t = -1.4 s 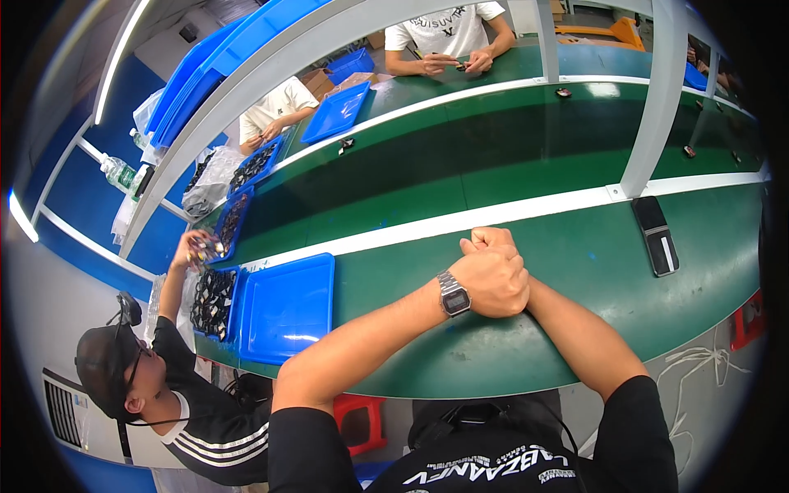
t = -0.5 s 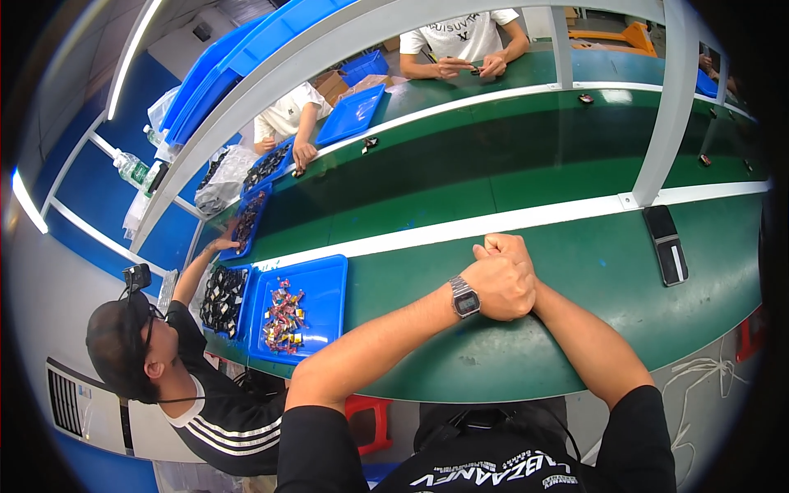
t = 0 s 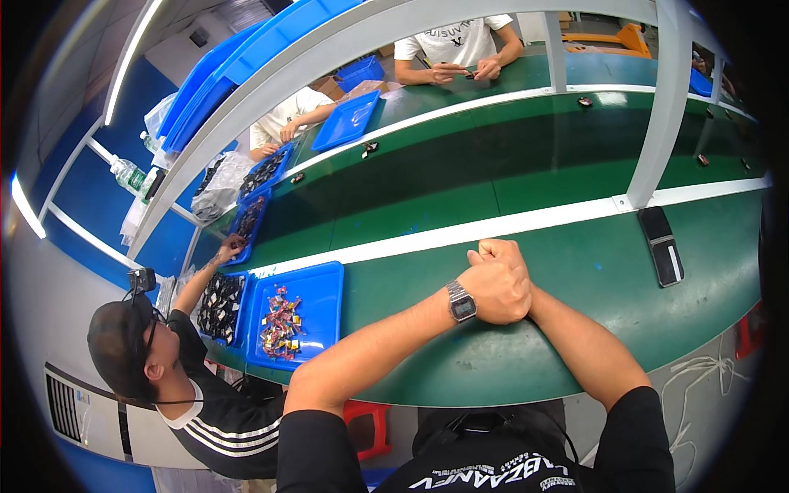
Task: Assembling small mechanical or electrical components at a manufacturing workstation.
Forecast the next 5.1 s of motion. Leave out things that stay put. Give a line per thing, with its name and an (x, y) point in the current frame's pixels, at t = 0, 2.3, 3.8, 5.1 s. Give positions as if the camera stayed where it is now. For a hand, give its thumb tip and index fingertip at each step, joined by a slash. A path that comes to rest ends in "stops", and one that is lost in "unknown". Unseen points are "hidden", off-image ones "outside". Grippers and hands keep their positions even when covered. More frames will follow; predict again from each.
left hand: (512, 302)/(506, 293) (516, 274)/(500, 282) (515, 274)/(499, 281) (506, 268)/(492, 276)
right hand: (470, 255)/(498, 260) (482, 267)/(494, 265) (482, 265)/(494, 263) (475, 267)/(486, 263)

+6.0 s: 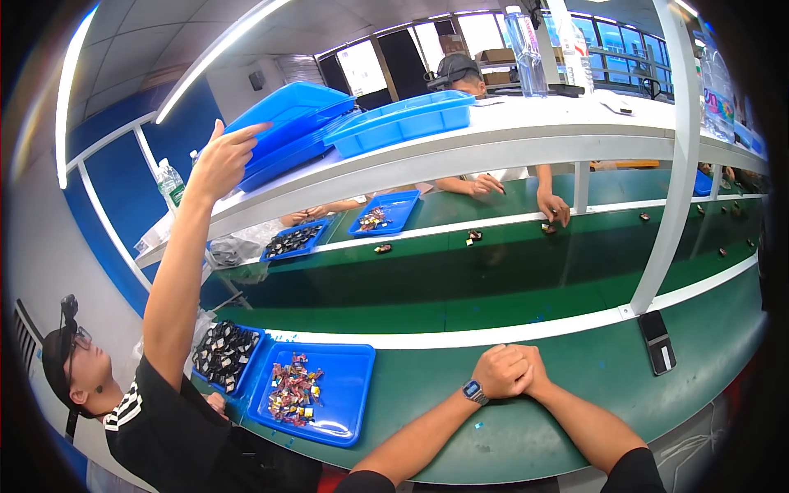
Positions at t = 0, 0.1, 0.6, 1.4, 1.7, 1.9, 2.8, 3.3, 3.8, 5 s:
left hand: (528, 366)/(516, 373) (529, 366)/(516, 373) (530, 363)/(517, 369) (531, 361)/(518, 367) (532, 360)/(521, 364) (533, 360)/(523, 364) (534, 366)/(527, 364) (564, 410)/(551, 412) (548, 389)/(536, 390) (516, 360)/(530, 322)
right hand: (499, 367)/(505, 363) (499, 367)/(504, 363) (498, 359)/(506, 357) (503, 358)/(500, 355) (497, 359)/(504, 356) (508, 354)/(502, 347) (474, 348)/(487, 344) (495, 358)/(513, 362) (493, 359)/(509, 364) (478, 396)/(477, 340)

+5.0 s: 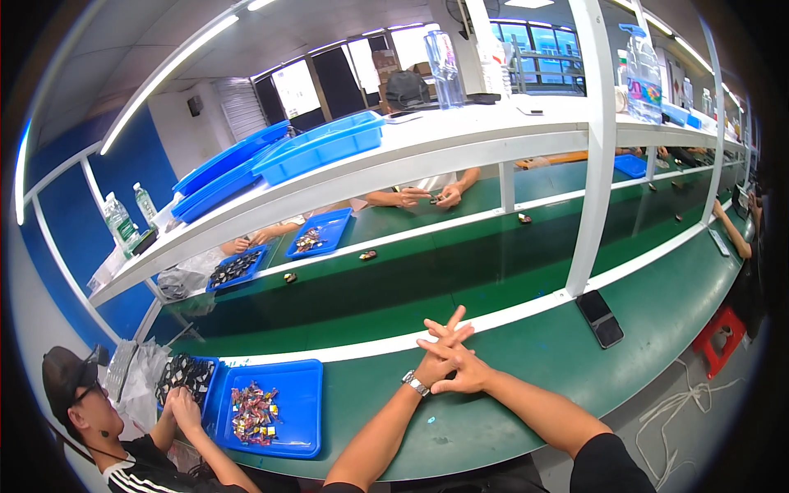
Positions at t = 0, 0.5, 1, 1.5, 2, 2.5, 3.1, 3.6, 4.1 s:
left hand: (458, 357)/(467, 321) (468, 355)/(472, 343) (461, 372)/(465, 358) (438, 363)/(442, 345) (437, 348)/(437, 316) (433, 331)/(418, 304) (427, 332)/(421, 309) (411, 324)/(407, 305) (416, 334)/(416, 306)
right hand: (429, 396)/(418, 344) (428, 378)/(418, 356) (428, 394)/(415, 369) (407, 382)/(397, 359) (407, 374)/(396, 348) (408, 434)/(370, 436) outside (405, 344)/(399, 314) (401, 376)/(388, 330)

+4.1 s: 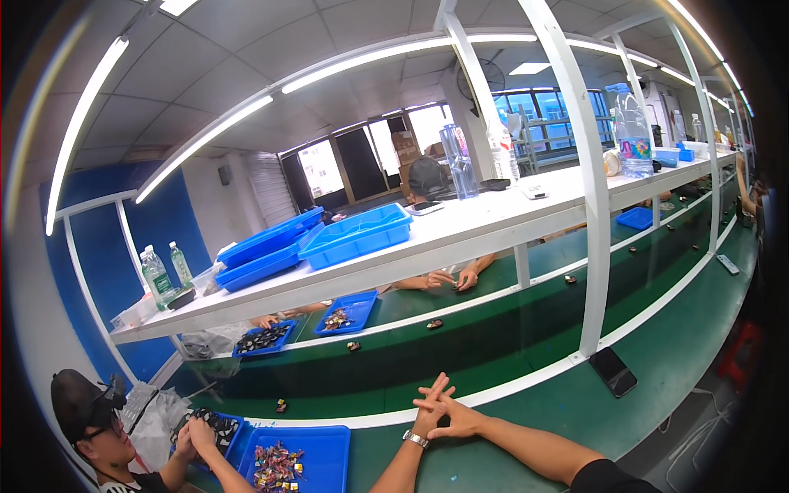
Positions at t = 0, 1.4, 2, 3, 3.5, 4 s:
small black component with wires and yellow battery: (281, 405) (281, 405) (281, 405) (310, 402) (362, 376) (448, 423)
left hand: (444, 402)/(444, 378) (454, 408)/(458, 386) (458, 404)/(451, 378) (319, 404)/(300, 397) (366, 388)/(353, 371) (459, 438)/(454, 400)
right hand: (430, 439)/(418, 399) (431, 438)/(422, 416) (436, 439)/(424, 414) (436, 410)/(437, 402) (441, 404)/(441, 396) (462, 418)/(464, 406)

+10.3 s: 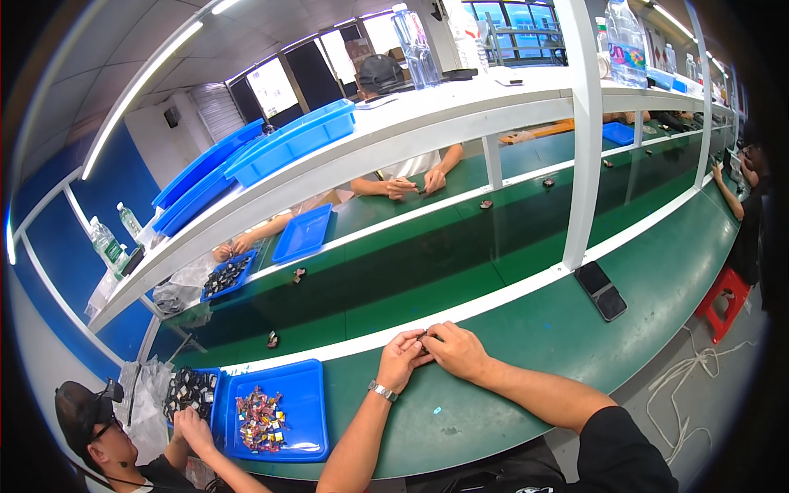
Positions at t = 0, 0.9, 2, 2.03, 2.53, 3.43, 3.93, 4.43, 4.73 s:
small black component with wires and yellow battery: (423, 339) (427, 329) (420, 294) stops
left hand: (419, 343)/(422, 332) (414, 341)/(411, 326) (417, 343)/(420, 332) (417, 342)/(421, 332) (418, 340)/(421, 328) (409, 336)/(411, 330) (408, 335)/(412, 330) (407, 346)/(408, 323) (402, 353)/(406, 321)
right hand: (432, 348)/(431, 343) (445, 318)/(446, 309) (446, 336)/(442, 332) (445, 336)/(442, 332) (443, 336)/(440, 332) (442, 340)/(440, 337) stops

